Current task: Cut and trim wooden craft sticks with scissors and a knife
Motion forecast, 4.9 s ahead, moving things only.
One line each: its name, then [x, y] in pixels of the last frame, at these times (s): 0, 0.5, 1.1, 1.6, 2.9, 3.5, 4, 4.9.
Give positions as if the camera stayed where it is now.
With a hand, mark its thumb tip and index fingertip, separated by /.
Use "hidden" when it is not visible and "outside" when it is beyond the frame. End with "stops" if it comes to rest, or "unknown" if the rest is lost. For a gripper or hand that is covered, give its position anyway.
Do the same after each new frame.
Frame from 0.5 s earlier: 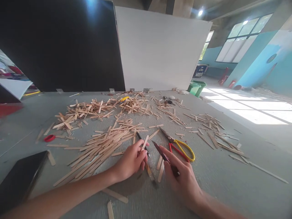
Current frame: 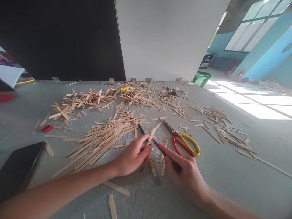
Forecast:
dark red craft knife: [167, 155] [169, 154] [167, 156] [167, 156] [169, 160] [168, 160] [173, 157] [171, 159]
left hand: [156, 144]/[155, 145] [155, 141]/[156, 142] [154, 143]/[155, 141] [152, 143]/[156, 140] [149, 150]/[155, 142] [153, 144]/[155, 142] [153, 142]/[153, 140] [151, 140]/[151, 142]

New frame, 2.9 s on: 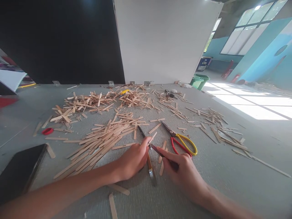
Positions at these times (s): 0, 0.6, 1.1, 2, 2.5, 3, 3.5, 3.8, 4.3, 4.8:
dark red craft knife: [165, 157] [163, 157] [167, 154] [164, 155] [164, 156] [164, 155] [164, 155] [172, 143] [167, 152] [167, 150]
notched wooden craft stick: [151, 141] [150, 138] [148, 137] [149, 138] [149, 137] [149, 136] [149, 135] [154, 144] [154, 151] [156, 152]
left hand: [148, 151]/[154, 143] [152, 144]/[154, 142] [151, 142]/[152, 141] [150, 140]/[150, 143] [149, 140]/[150, 142] [151, 141]/[151, 142] [151, 140]/[151, 142] [155, 143]/[152, 149] [159, 152]/[155, 156] [155, 150]/[155, 155]
right hand: [164, 159]/[155, 149] [165, 162]/[155, 149] [168, 157]/[159, 145] [165, 159]/[155, 147] [165, 159]/[154, 148] [163, 159]/[154, 147] [163, 158]/[154, 147] [172, 148]/[166, 139] [162, 155]/[167, 163] [162, 153]/[166, 162]

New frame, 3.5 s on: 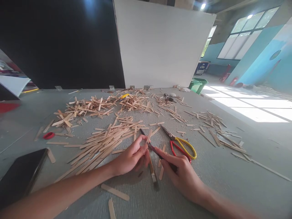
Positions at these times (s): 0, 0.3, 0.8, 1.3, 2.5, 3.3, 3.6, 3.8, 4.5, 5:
dark red craft knife: [163, 158] [171, 147] [166, 155] [166, 153] [177, 158] [172, 162] [171, 162] [169, 162] [166, 160] [166, 161]
notched wooden craft stick: [148, 139] [154, 148] [154, 155] [155, 155] [150, 139] [154, 141] [153, 139] [152, 139] stops
left hand: [150, 144]/[151, 145] [154, 147]/[151, 153] [158, 156]/[154, 160] [154, 153]/[155, 159] [155, 147]/[149, 143] [153, 148]/[159, 147] [151, 148]/[155, 148] [151, 148]/[156, 146] [149, 148]/[153, 144] [150, 148]/[153, 146]
right hand: [163, 162]/[153, 150] [171, 152]/[166, 142] [161, 158]/[166, 166] [161, 157]/[165, 165] [173, 160]/[169, 151] [170, 164]/[164, 155] [170, 165]/[164, 152] [170, 165]/[163, 150] [168, 166]/[160, 151] [167, 166]/[159, 151]

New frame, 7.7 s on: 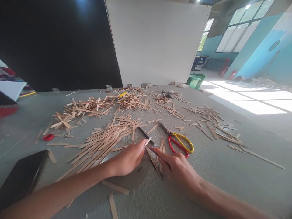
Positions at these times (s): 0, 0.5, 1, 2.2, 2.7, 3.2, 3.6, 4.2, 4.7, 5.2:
dark red craft knife: [160, 157] [160, 156] [161, 155] [161, 153] [162, 153] [163, 152] [168, 146] [164, 148] stops
notched wooden craft stick: hidden [147, 143] [148, 142] [148, 138] [148, 138] [149, 137] [151, 150] [154, 149] [153, 150] [153, 153]
right hand: [160, 158]/[151, 149] [159, 157]/[150, 155] [159, 156]/[151, 149] [164, 155]/[154, 146] [162, 154]/[153, 147] [162, 151]/[154, 147] [162, 146]/[161, 147] [160, 150]/[165, 160] stops

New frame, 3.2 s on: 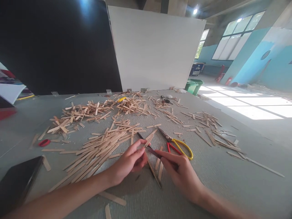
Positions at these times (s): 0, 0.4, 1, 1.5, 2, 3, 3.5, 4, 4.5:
dark red craft knife: [162, 159] [167, 152] [164, 155] [163, 155] [163, 156] [163, 156] [162, 157] [165, 153] [171, 148]
notched wooden craft stick: [148, 143] [150, 157] [153, 156] [153, 157] [153, 159] [152, 159] [153, 161] [152, 158] [153, 142]
left hand: [148, 146]/[149, 146] [155, 155]/[154, 162] [146, 157]/[153, 155] [148, 156]/[150, 159] [148, 158]/[150, 164] [145, 160]/[152, 158] [141, 161]/[150, 159] [146, 152]/[145, 162] [152, 151]/[150, 158]
right hand: [161, 158]/[153, 154] [162, 153]/[161, 154] [159, 157]/[165, 167] [159, 158]/[164, 168] [159, 159]/[164, 169] [158, 158]/[164, 169] [157, 159]/[163, 169] [160, 156]/[164, 165] [171, 154]/[168, 150]

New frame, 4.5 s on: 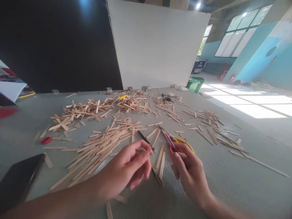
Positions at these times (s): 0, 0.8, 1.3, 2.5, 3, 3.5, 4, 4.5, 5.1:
dark red craft knife: [172, 147] [173, 166] [176, 162] [168, 170] [166, 165] [166, 165] [166, 165] [164, 169] [163, 169]
notched wooden craft stick: [154, 141] [146, 138] [148, 139] [148, 144] [150, 145] [149, 145] stops
left hand: [153, 150]/[151, 156] [146, 151]/[146, 143] [143, 147]/[143, 151] [149, 155]/[151, 146] [142, 159]/[151, 145] [143, 157]/[149, 145] [144, 157]/[150, 145] stops
right hand: [172, 153]/[169, 149] [169, 169]/[166, 167] [173, 165]/[169, 158] [164, 172]/[155, 158] [163, 161]/[155, 158] [163, 162]/[155, 161] [162, 162]/[155, 159] [159, 171]/[151, 158] [158, 168]/[151, 157]

